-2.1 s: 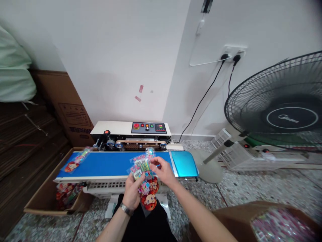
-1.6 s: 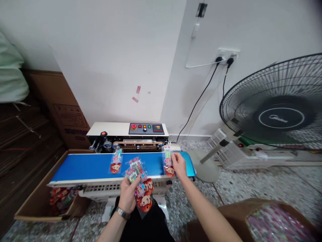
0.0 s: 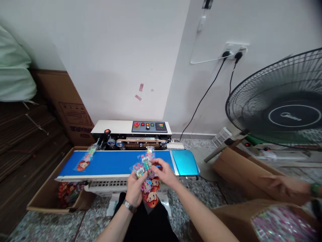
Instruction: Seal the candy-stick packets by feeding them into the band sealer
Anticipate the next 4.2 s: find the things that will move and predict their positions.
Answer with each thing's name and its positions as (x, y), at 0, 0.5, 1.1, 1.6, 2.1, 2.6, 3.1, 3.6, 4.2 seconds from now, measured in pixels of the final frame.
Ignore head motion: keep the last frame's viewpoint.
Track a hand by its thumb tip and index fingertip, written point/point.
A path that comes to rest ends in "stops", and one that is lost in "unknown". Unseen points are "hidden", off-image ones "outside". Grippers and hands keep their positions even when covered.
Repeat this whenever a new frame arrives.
bunch of candy-stick packets: (145, 183) (145, 188) (145, 178) (144, 182) (146, 176) (149, 176) (150, 177) (152, 177) (154, 178)
candy-stick packet: (152, 174) (173, 158) (140, 153) (140, 153) (140, 153) hidden hidden hidden hidden
candy-stick packet: hidden hidden (153, 174) (168, 157) (139, 155) (139, 155) (139, 155) hidden hidden
left hand: (147, 172)/(144, 166) (145, 174)/(142, 172) (145, 168)/(145, 164) (143, 171)/(142, 167) (135, 163)/(143, 161) (140, 165)/(146, 164) (143, 168)/(143, 165) (144, 169)/(143, 168) (148, 171)/(143, 170)
right hand: (154, 165)/(151, 162) (175, 151)/(173, 152) (150, 172)/(151, 164) (168, 152)/(169, 148) (148, 180)/(148, 167) (151, 179)/(149, 168) (152, 180)/(150, 175) (154, 179)/(152, 174) (156, 179)/(153, 172)

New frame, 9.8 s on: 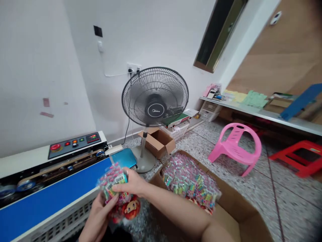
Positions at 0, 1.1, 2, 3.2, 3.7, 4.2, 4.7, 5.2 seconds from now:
bunch of candy-stick packets: (119, 194) (68, 207) (74, 199) (72, 201) (71, 202) (76, 203) (73, 205) (76, 201)
candy-stick packet: hidden (108, 164) (45, 190) hidden hidden hidden hidden hidden
candy-stick packet: hidden hidden hidden (87, 181) (105, 164) (56, 183) stops
candy-stick packet: hidden hidden hidden hidden hidden (93, 174) (101, 166) (51, 186)
left hand: (117, 193)/(113, 179) (66, 205)/(60, 201) (71, 193)/(66, 190) (72, 194)/(68, 191) (72, 199)/(68, 194) (76, 197)/(72, 192) (74, 197)/(70, 193) (76, 193)/(71, 188)
right hand: (115, 190)/(118, 176) (108, 159)/(112, 156) (81, 189)/(83, 181) (93, 169)/(93, 171) (108, 155)/(108, 156) (98, 164)/(98, 166) (104, 158)/(105, 157) (91, 172)/(92, 176)

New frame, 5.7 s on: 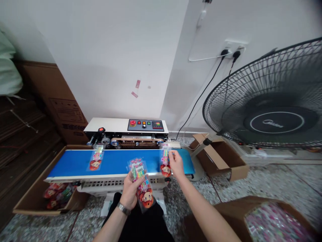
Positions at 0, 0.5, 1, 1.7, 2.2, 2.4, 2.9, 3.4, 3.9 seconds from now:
bunch of candy-stick packets: (142, 184) (142, 179) (144, 176) (143, 177) (143, 180) (144, 179) (145, 176) (144, 180) (168, 161)
candy-stick packet: (166, 161) (157, 156) (125, 156) (125, 156) hidden hidden hidden hidden hidden
candy-stick packet: hidden hidden (153, 175) (163, 154) (133, 155) (133, 155) (133, 155) hidden hidden
candy-stick packet: hidden hidden hidden hidden (169, 160) (169, 156) (140, 152) stops
candy-stick packet: hidden hidden hidden hidden hidden hidden (153, 170) (162, 155) (132, 157)
left hand: (145, 176)/(140, 168) (145, 173)/(140, 166) (145, 168)/(143, 162) (146, 170)/(142, 165) (142, 168)/(142, 166) (143, 169)/(142, 167) (145, 166)/(144, 163) (143, 168)/(141, 167) (142, 169)/(144, 165)
right hand: (170, 153)/(168, 154) (159, 153)/(158, 147) (153, 165)/(153, 162) (165, 148)/(165, 145) (170, 152)/(169, 153) (171, 148)/(170, 149) (155, 165)/(154, 163) (165, 150)/(165, 147) (166, 156)/(168, 151)

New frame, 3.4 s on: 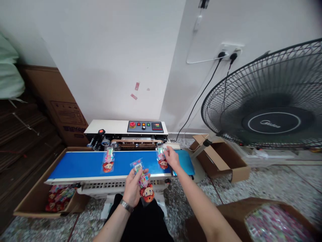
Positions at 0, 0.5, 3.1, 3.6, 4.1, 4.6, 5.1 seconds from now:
bunch of candy-stick packets: (143, 182) (168, 162) hidden hidden hidden hidden hidden
candy-stick packet: (162, 157) (132, 158) hidden hidden hidden hidden hidden
bunch of candy-stick packets: hidden hidden outside outside outside outside (259, 236)
right hand: (165, 152)/(165, 148) (166, 157)/(168, 152) outside outside outside outside (268, 240)/(265, 202)

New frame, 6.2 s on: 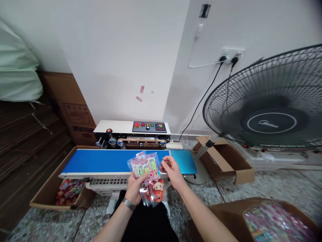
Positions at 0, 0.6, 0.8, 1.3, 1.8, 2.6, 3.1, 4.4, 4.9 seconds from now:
bunch of candy-stick packets: (146, 178) (143, 175) (144, 175) (147, 171) (144, 171) (145, 171) (148, 172) (148, 172) (147, 176)
candy-stick packet: (156, 176) (173, 157) (169, 155) (142, 149) (142, 149) hidden hidden hidden hidden
candy-stick packet: hidden hidden hidden (155, 170) (172, 157) (133, 153) (133, 153) hidden hidden
candy-stick packet: hidden hidden hidden hidden hidden (171, 157) (158, 156) (80, 154) hidden
candy-stick packet: hidden hidden hidden hidden hidden hidden hidden (156, 169) (171, 156)
left hand: (148, 173)/(144, 167) (144, 171)/(141, 167) (145, 170)/(142, 166) (148, 166)/(145, 161) (146, 167)/(142, 162) (147, 166)/(144, 162) (150, 168)/(146, 162) stops
right hand: (162, 162)/(161, 160) (174, 151)/(175, 151) (169, 150)/(170, 149) (155, 165)/(154, 161) (175, 151)/(174, 152) (173, 151)/(172, 152) (159, 152)/(158, 150) (157, 161)/(154, 159) (172, 150)/(170, 150)

